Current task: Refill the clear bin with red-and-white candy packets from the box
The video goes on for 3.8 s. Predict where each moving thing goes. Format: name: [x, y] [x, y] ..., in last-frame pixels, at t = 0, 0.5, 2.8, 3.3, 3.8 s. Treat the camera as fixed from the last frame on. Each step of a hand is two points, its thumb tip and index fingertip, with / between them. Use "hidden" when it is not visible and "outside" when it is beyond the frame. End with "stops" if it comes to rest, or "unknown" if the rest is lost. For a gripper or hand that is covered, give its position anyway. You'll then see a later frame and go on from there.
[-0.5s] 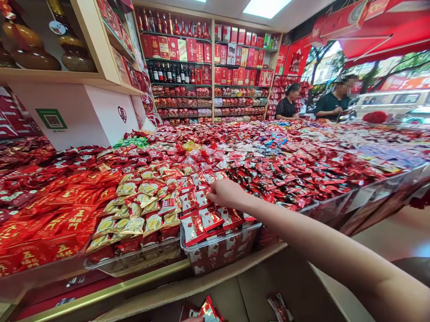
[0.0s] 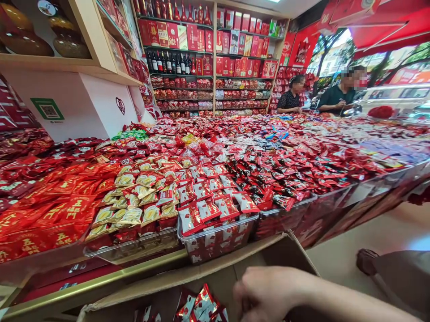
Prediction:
red-and-white candy packet: hidden [220, 309] [184, 175] stops
right hand: outside [226, 292]/[233, 309] [188, 173]/[190, 173] [186, 186]/[192, 189] outside

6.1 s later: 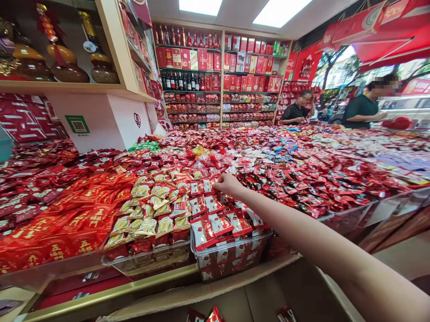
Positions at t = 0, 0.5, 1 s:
right hand: [215, 186]/[220, 189] outside outside

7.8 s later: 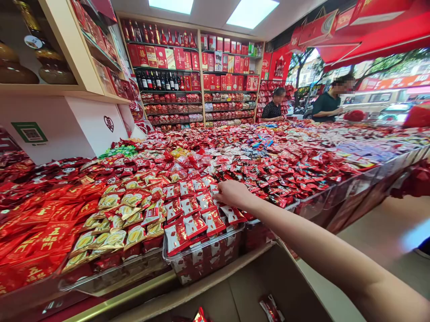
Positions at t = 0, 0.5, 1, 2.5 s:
red-and-white candy packet: [216, 191] [224, 198] stops
right hand: [215, 196]/[221, 193] outside outside [205, 305]/[216, 314]

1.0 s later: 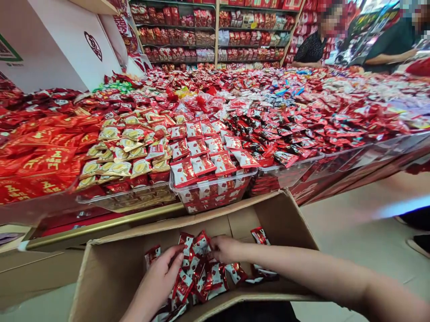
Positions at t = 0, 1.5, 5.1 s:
red-and-white candy packet: hidden [205, 254] [219, 121]
left hand: [184, 253]/[188, 247] [220, 266]/[196, 218] unknown
right hand: [211, 259]/[214, 259] [207, 226]/[216, 233] [217, 127]/[220, 128]

